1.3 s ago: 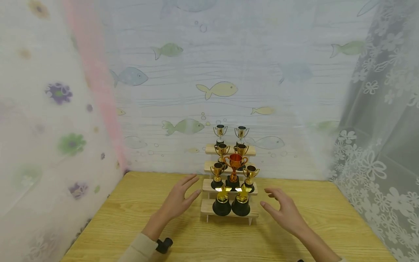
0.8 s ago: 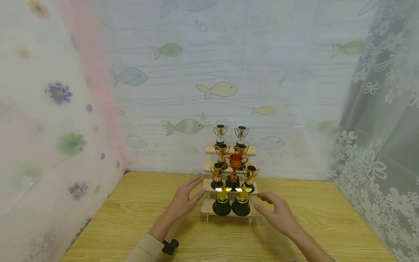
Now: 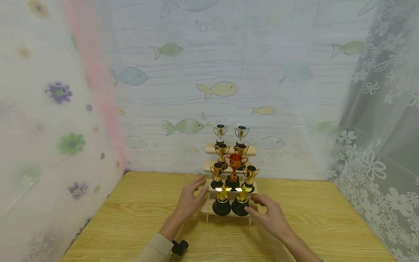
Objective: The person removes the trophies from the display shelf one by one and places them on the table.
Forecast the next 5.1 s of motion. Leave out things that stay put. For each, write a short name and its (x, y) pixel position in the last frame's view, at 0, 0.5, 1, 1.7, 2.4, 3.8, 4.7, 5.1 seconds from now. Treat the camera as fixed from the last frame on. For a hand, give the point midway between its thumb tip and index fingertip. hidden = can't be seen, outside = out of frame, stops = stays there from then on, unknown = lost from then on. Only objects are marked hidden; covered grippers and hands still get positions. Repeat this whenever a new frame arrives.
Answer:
gold star trophy with black base: (242, 202) (242, 202) (241, 201) (241, 201) (247, 200) (257, 197) (266, 195) (269, 194)
right hand: (244, 201) (241, 201) (237, 200) (238, 200) (243, 197) (253, 195) (262, 193) (265, 192)

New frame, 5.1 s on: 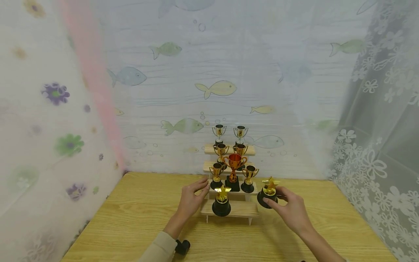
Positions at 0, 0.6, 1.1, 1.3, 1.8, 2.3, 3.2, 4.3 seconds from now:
gold star trophy with black base: (268, 194) (274, 193) (279, 193) (280, 193) (283, 195) (287, 195) (293, 197) (298, 200)
right hand: (265, 192) (271, 191) (275, 191) (276, 191) (280, 193) (283, 194) (290, 196) (296, 199)

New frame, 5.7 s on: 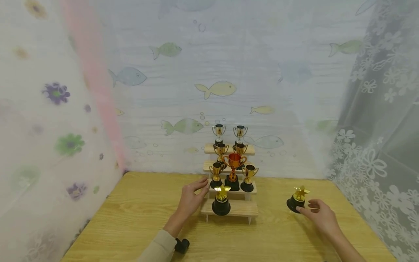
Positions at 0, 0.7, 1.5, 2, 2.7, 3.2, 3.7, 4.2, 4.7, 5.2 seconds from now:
right hand: (301, 202) (278, 200) (243, 199) (234, 201) (224, 202) (220, 200) (217, 199) (219, 199) stops

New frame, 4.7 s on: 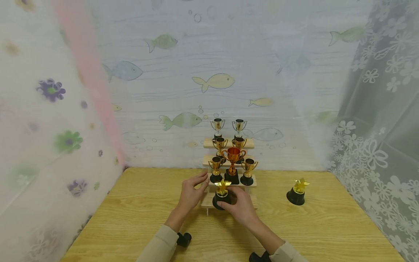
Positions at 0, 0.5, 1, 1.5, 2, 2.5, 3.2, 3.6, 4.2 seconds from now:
gold star trophy with black base: (222, 196) (225, 196) (228, 196) (234, 196) (241, 195) (247, 195) (256, 193) (260, 192) (266, 187)
right hand: (219, 194) (221, 195) (225, 194) (231, 194) (238, 194) (245, 193) (254, 191) (258, 189) (264, 186)

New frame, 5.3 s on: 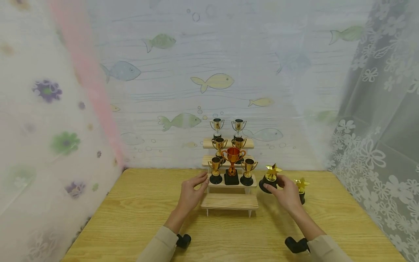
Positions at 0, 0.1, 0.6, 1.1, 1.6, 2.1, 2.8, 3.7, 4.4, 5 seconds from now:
right hand: (268, 180) (267, 180) (267, 181) (267, 181) (269, 181) (270, 182) (270, 187) (272, 193) (265, 186) (254, 181)

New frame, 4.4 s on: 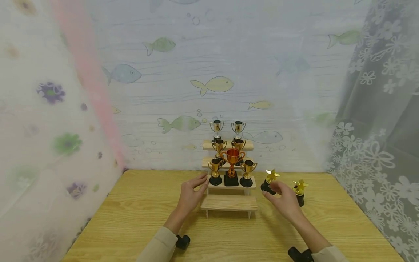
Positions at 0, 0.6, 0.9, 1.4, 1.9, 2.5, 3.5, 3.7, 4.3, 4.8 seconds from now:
small gold cup trophy: (247, 174) (247, 174) (247, 174) (247, 174) (247, 174) (248, 173) (252, 173) (255, 174) (262, 177) (264, 176)
right hand: (264, 187) (253, 182) (249, 181) (246, 179) (245, 178) (244, 178) (248, 178) (250, 179) (258, 181) (259, 181)

